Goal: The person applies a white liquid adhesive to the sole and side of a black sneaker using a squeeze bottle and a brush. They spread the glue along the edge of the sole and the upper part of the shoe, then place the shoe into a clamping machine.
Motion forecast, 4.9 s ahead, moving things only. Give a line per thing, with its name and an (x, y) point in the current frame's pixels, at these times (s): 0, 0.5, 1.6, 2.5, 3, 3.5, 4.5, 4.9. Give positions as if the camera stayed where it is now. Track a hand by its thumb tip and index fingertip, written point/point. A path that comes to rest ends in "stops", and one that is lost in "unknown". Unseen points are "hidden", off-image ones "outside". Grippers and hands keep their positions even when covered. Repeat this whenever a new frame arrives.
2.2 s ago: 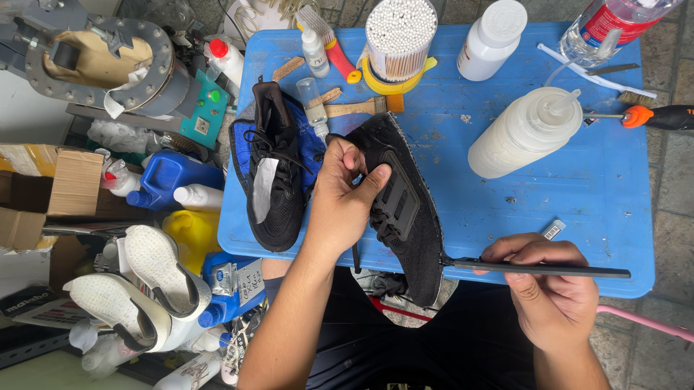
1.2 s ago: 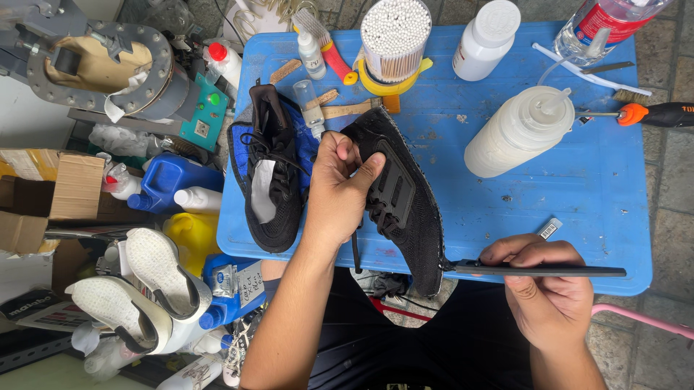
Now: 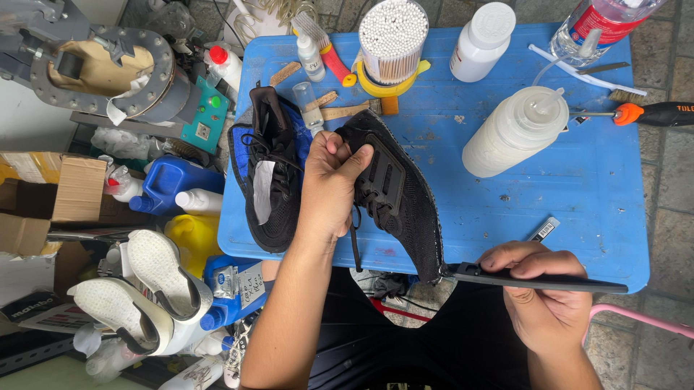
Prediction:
black plastic brush: (535, 281) (540, 281) (516, 314) (497, 315) (503, 309) (515, 308) (528, 314) (510, 310)
left hand: (367, 148)/(338, 151) (363, 145)/(337, 149) (350, 144)/(330, 153) (352, 146)/(331, 154) (356, 148)/(335, 154) stops
right hand: (512, 283)/(519, 276) (516, 281)/(529, 274) (488, 298)/(515, 295) (481, 304)/(494, 306) (489, 304)/(508, 319) (502, 304)/(517, 308) (511, 296)/(539, 306) (492, 304)/(509, 305)

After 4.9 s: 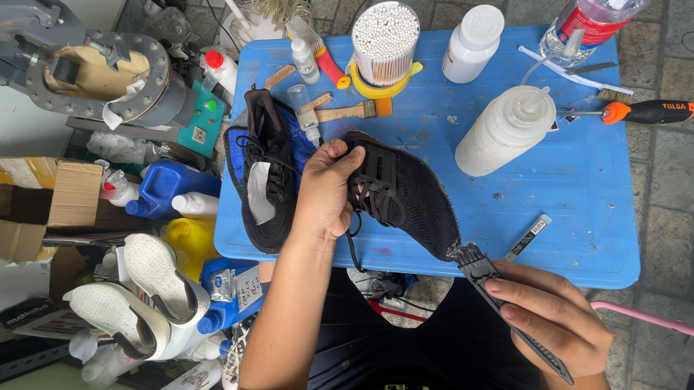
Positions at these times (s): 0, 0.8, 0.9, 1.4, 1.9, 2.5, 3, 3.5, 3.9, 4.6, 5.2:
black sneaker without outsole: (401, 192) (396, 195) (396, 196) (396, 193) (399, 194) (398, 199) (396, 239) (404, 266) (416, 284) (420, 293) (389, 289)
black plastic brush: (511, 311) (522, 306) (524, 310) (516, 311) (525, 312) (531, 284) (517, 285) (505, 283) (563, 286) (514, 284) (548, 242)
left hand: (360, 147)/(340, 154) (359, 151)/(341, 158) (360, 151)/(341, 157) (358, 150)/(341, 156) (359, 150)/(342, 155) (361, 154)/(340, 159) (368, 203)/(350, 193) (368, 263)/(355, 249) (396, 310)/(365, 307) (412, 327)/(386, 313) (384, 306)/(359, 295)
right hand: (493, 305)/(509, 305) (508, 289)/(524, 296) (506, 294)/(530, 301) (487, 316)/(527, 315) (497, 309)/(532, 313) (518, 298)/(541, 292) (503, 299)/(525, 296) (486, 295)/(504, 298) (582, 269)/(559, 263) (489, 272)/(466, 267) (570, 205)/(546, 211)

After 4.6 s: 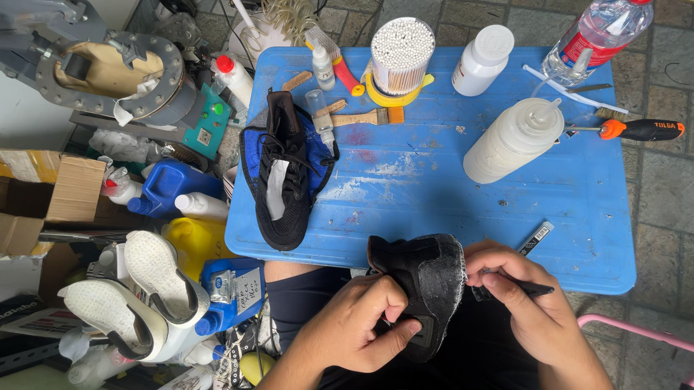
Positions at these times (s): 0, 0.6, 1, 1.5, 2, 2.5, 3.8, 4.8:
black sneaker without outsole: (425, 295) (395, 289) (388, 285) (382, 287) (394, 292) stops
black plastic brush: (515, 289) (549, 250) (495, 213) (503, 206) (560, 241) (571, 256) (503, 240) (524, 248)
white glue squeeze bottle: (514, 141) (514, 141) (514, 141) (528, 153) (559, 189) (558, 207) (525, 176) (529, 160)
left hand: (415, 328)/(391, 313) (389, 306)/(366, 294) (383, 294)/(358, 265) (372, 275)/(351, 265) (388, 282)/(364, 277) (393, 282)/(371, 278) (385, 269)/(363, 262) (391, 278)/(373, 272)
right hand: (491, 277)/(469, 271) (571, 216)/(547, 221) (565, 162)/(489, 147) (543, 161)/(511, 148) (608, 220)/(559, 194) (578, 230)/(573, 207) (540, 175)/(480, 178) (500, 251)/(516, 236)

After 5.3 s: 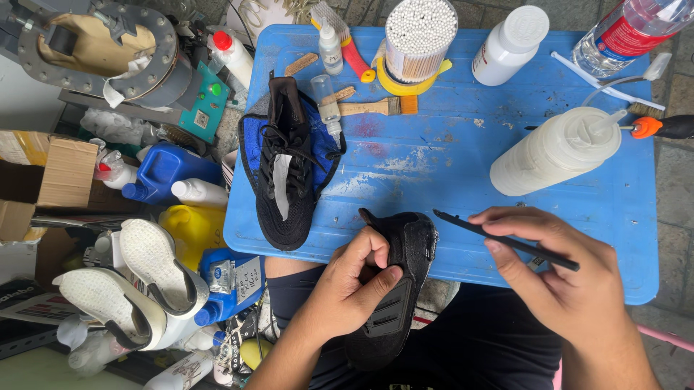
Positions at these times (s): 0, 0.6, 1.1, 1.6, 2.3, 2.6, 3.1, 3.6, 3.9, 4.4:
black sneaker without outsole: (396, 289) (391, 289) (391, 287) (381, 292) (382, 295) (380, 287) (379, 268) (421, 255) (413, 210) (431, 214)
black plastic brush: (505, 239) (492, 274) (494, 266) (496, 251) (493, 270) (543, 252) (517, 264) (528, 248) (508, 247) (489, 207)
left hand: (398, 270)/(379, 264) (390, 259)/(368, 253) (389, 253)/(369, 247) (386, 261)/(366, 252) (381, 253)/(361, 242) (364, 251)/(346, 235) (358, 308)/(306, 219) (397, 352)/(382, 343) (394, 324)/(379, 330) (397, 326)/(389, 321)
right hand: (490, 247)/(492, 225) (471, 278)/(474, 256) (477, 270)/(478, 251) (490, 261)/(482, 255) (492, 281)/(484, 275) (539, 260)/(539, 255) (526, 273)/(509, 259) (525, 263)/(508, 260) (530, 236)/(516, 246) (429, 260)/(481, 228)

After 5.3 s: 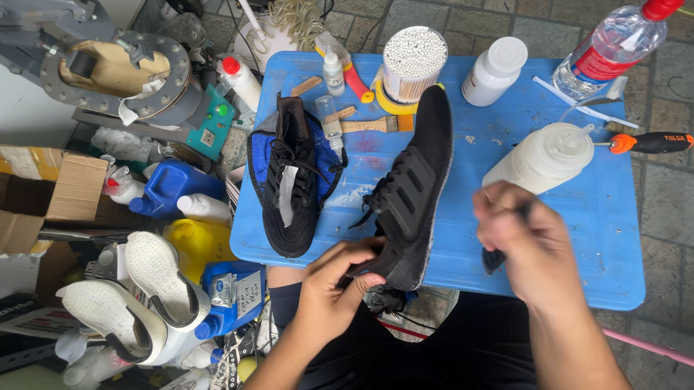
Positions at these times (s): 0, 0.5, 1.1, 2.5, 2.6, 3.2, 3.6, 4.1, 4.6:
black plastic brush: (505, 241) (516, 229) (585, 259) (586, 280) (556, 271) (537, 238) (508, 266) (539, 249) (491, 267)
white glue squeeze bottle: (539, 160) (539, 160) (588, 202) (573, 228) (575, 217) (564, 171) stops
left hand: (382, 276)/(376, 259) (380, 278)/(378, 262) (391, 272)/(391, 254) (395, 268)/(395, 246) (394, 268)/(394, 248) (385, 271)/(386, 248) (386, 272)/(386, 250) (387, 270)/(389, 248) (392, 271)/(393, 246)
right hand: (504, 224)/(502, 238) (590, 175)/(479, 166) (607, 230)/(588, 206) (552, 263)/(553, 237) (566, 248)/(557, 220) (595, 174)/(532, 174) (544, 224)/(524, 232) (533, 260)/(533, 247) (478, 268)/(477, 247)

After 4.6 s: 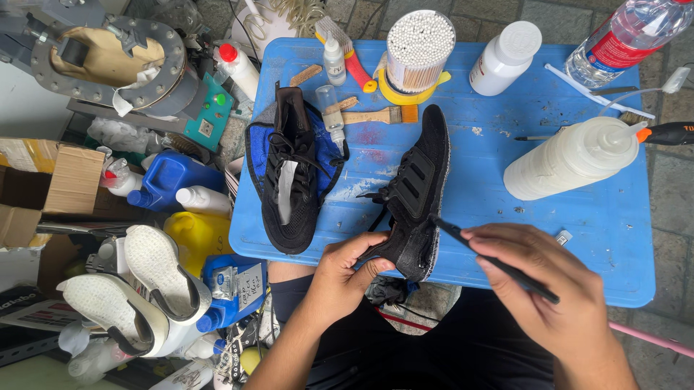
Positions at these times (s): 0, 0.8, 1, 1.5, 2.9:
black plastic brush: (494, 259) (502, 289) (527, 283) (516, 286) (519, 296)
left hand: (391, 263)/(392, 238) (394, 260)/(395, 237) (393, 261)/(395, 238) (397, 263)/(398, 237) (372, 284)/(370, 262)
right hand: (480, 260)/(479, 239) (483, 296)/(477, 281) (519, 291)/(506, 278) (514, 300)/(498, 286) (546, 321)/(534, 309)

